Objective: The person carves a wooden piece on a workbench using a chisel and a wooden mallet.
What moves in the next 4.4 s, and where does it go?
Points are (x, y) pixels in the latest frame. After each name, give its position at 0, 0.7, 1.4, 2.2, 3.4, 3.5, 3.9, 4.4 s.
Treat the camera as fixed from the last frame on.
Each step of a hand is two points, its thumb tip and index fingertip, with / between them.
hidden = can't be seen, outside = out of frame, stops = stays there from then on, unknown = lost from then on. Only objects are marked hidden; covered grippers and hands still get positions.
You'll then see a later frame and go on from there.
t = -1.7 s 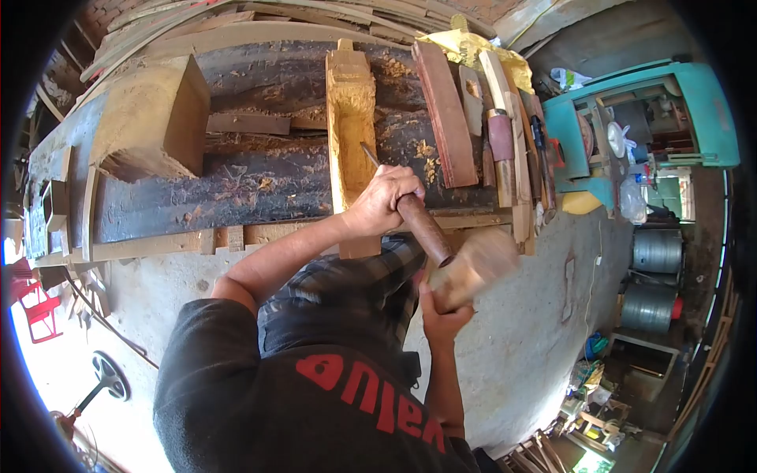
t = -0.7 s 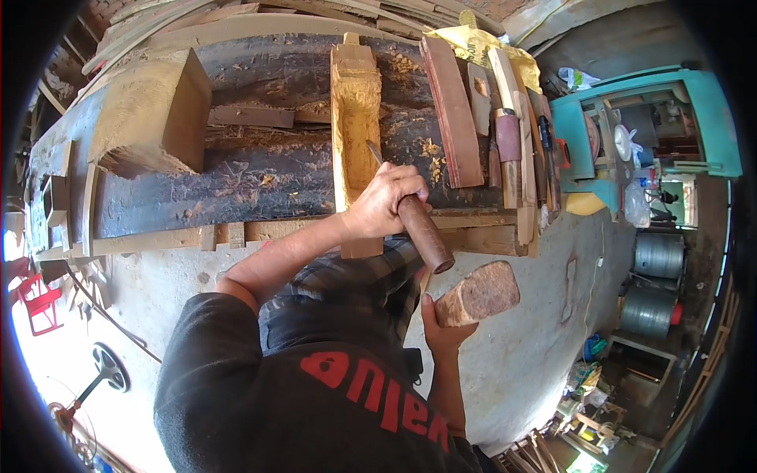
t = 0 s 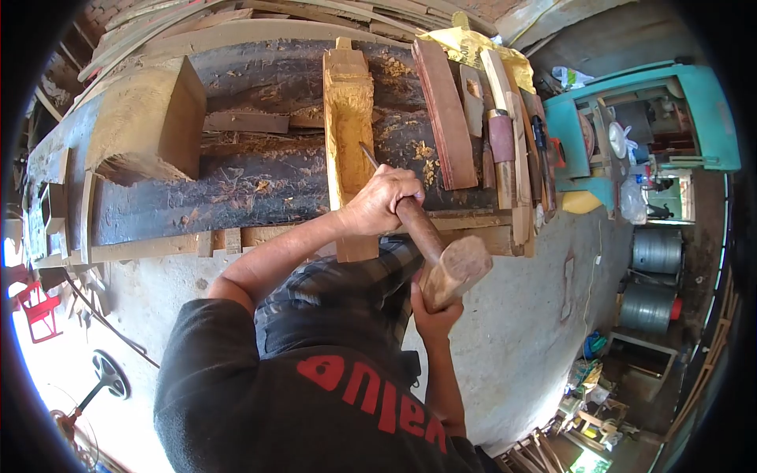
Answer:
wooden-handled chisel: (409, 212) (410, 209) (391, 125) (416, 241) (422, 234) stops
wooden mallet: (450, 278) (468, 279) (488, 270) (510, 349) (466, 297) (499, 357) (485, 379) (505, 373)
left hand: (407, 213)/(415, 203) (402, 211)/(415, 203) (428, 150)/(418, 119) (417, 249)/(422, 237) (431, 236)/(429, 225) (426, 241)/(427, 232) (426, 238)/(424, 227) (437, 243)/(422, 228)
right hand: (409, 288)/(430, 282) (421, 290)/(448, 282) (452, 314)/(473, 292) (431, 330)/(448, 329) (421, 316)/(447, 310) (433, 328)/(448, 331) (430, 332)/(445, 337) (443, 335)/(460, 339)

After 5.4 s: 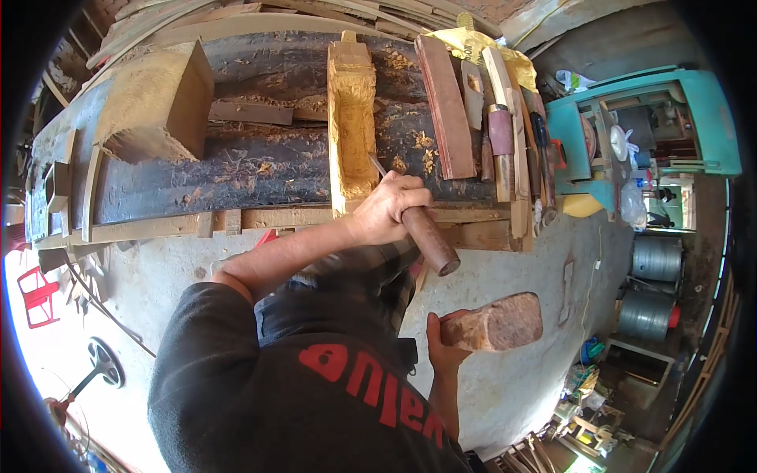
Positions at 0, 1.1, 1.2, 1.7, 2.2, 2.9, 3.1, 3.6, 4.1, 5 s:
wooden-handled chisel: (415, 219) (411, 218) (411, 221) (414, 217) (411, 222) (414, 232) (415, 223) (418, 213) (403, 228) (380, 221)
wooden mallet: (487, 328) (444, 281) (466, 306) (507, 371) (441, 288) (471, 313) (497, 338) (490, 370) (465, 288) (447, 238)
left hand: (432, 224)/(422, 212) (415, 221)/(420, 215) (413, 221)/(422, 216) (421, 220)/(425, 212) (414, 224)/(420, 219) (426, 235)/(424, 226) (423, 226)/(423, 217) (428, 218)/(426, 207) (415, 232)/(409, 219) (397, 227)/(387, 213)
right hand: (433, 316)/(447, 320) (414, 296)/(432, 292) (420, 304)/(445, 300) (438, 319)/(459, 321) (417, 294)/(427, 299) (422, 312)/(438, 317) (434, 321)/(454, 321) (430, 312)/(442, 314) (426, 309)/(444, 300) (423, 275)/(444, 266)

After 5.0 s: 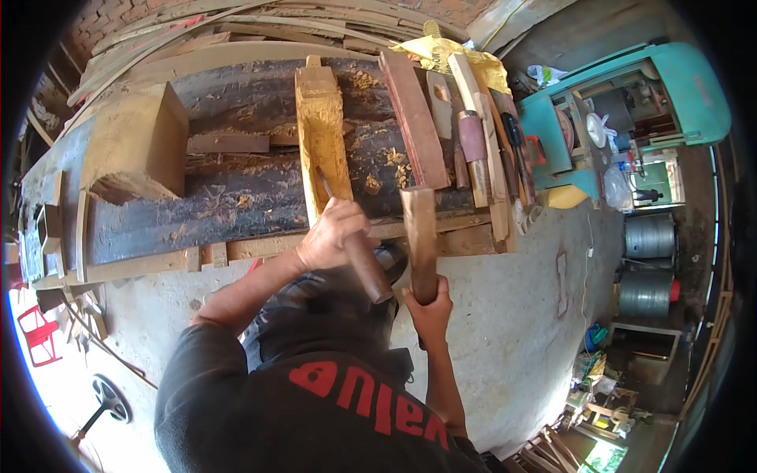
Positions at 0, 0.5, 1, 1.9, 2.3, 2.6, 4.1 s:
wooden-handled chisel: (356, 242) (351, 239) (352, 242) (355, 244) (353, 242) (351, 243) (370, 210)
wooden mallet: (422, 252) (384, 141) (392, 153) (378, 148) (376, 147) (374, 148) (465, 371)
left hand: (373, 247)/(362, 234) (370, 245)/(360, 231) (370, 245)/(360, 233) (372, 246)/(360, 233) (370, 248)/(357, 234) (370, 246)/(357, 235) (377, 224)/(374, 207)
right hand: (406, 289)/(426, 277) (380, 193)/(403, 166) (402, 268)/(419, 250) (381, 198)/(401, 199) (381, 194)/(401, 194) (380, 195)/(401, 194) (404, 329)/(439, 309)

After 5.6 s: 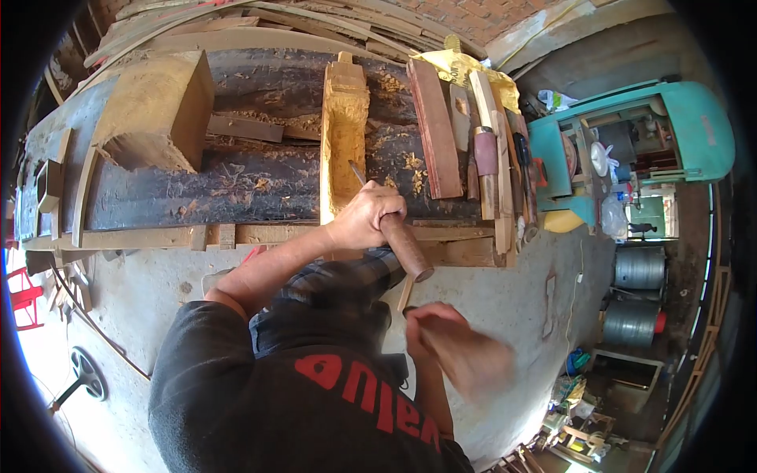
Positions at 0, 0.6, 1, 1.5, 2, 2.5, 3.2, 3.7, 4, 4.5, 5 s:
wooden-handled chisel: (392, 225) (388, 212) (392, 220) (383, 221) (387, 223) (385, 222) (388, 225) (379, 222) (389, 226) (381, 206) (393, 223)
wooden mallet: (461, 351) (468, 321) (464, 308) (452, 348) (431, 293) (428, 323) (478, 345) (424, 284) (445, 292) (423, 277) (447, 299)
left hand: (399, 231)/(397, 218) (401, 216)/(393, 208) (397, 232)/(395, 216) (391, 234)/(391, 221) (396, 236)/(391, 221) (392, 231)/(391, 219) (395, 234)/(394, 222) (384, 230)/(385, 221) (394, 231)/(394, 221) (394, 219)/(387, 204) (398, 230)/(398, 220)
right hand: (398, 322)/(413, 310) (408, 315)/(429, 310) (412, 324)/(454, 305) (393, 312)/(418, 295) (395, 308)/(419, 298) (396, 305)/(422, 292) (413, 334)/(451, 315) (393, 310)/(418, 294) (405, 312)/(441, 296) (399, 311)/(416, 302) (401, 312)/(436, 294)

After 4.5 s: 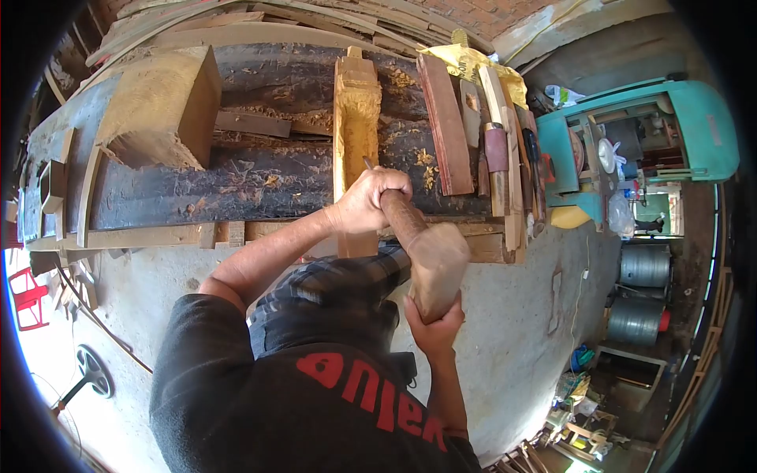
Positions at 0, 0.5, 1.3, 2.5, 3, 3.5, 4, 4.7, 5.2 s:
wooden-handled chisel: (395, 203) (407, 220) (408, 235) (421, 205) (416, 221) (407, 215) (411, 231) (413, 244) (414, 238)
wooden mallet: (436, 276) (459, 296) (460, 320) (511, 379) (486, 326) (479, 333) (517, 320) (477, 327) (471, 348)
left hand: (409, 217)/(402, 202) (412, 228)/(412, 218) (406, 240)/(415, 232) (425, 216)/(423, 203) (417, 232)/(421, 218) (419, 225)/(412, 211) (418, 242)/(420, 228) (413, 245)/(419, 237) (412, 243)/(418, 234)
right hand: (412, 309)/(429, 300) (414, 310)/(448, 292) (419, 326)/(449, 313) (444, 345)/(472, 325) (424, 315)/(452, 299) (426, 321)/(443, 310) (451, 321)/(472, 314) (432, 326)/(442, 334) (423, 323)/(439, 324)

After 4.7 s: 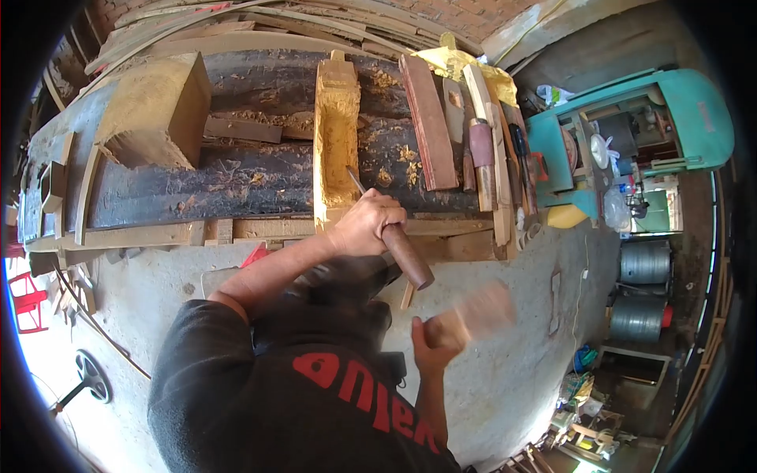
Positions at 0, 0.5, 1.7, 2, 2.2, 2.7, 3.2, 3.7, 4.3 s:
wooden-handled chisel: (393, 234) (393, 229) (388, 224) (390, 213) (375, 214) (369, 209) stops
wooden mallet: (465, 320) (459, 342) (460, 303) (433, 276) (431, 252) (397, 148) stops
left hand: (392, 236)/(398, 227) (392, 234)/(397, 225) (403, 236)/(392, 218) (400, 222)/(391, 207) (383, 218)/(382, 207) (371, 211)/(380, 204) (369, 214)/(382, 211) stops
right hand: (417, 319)/(427, 327) (406, 315)/(423, 316) (415, 320)/(432, 323) (402, 307)/(423, 301) (405, 281)/(424, 277) (481, 140)/(472, 131) unknown

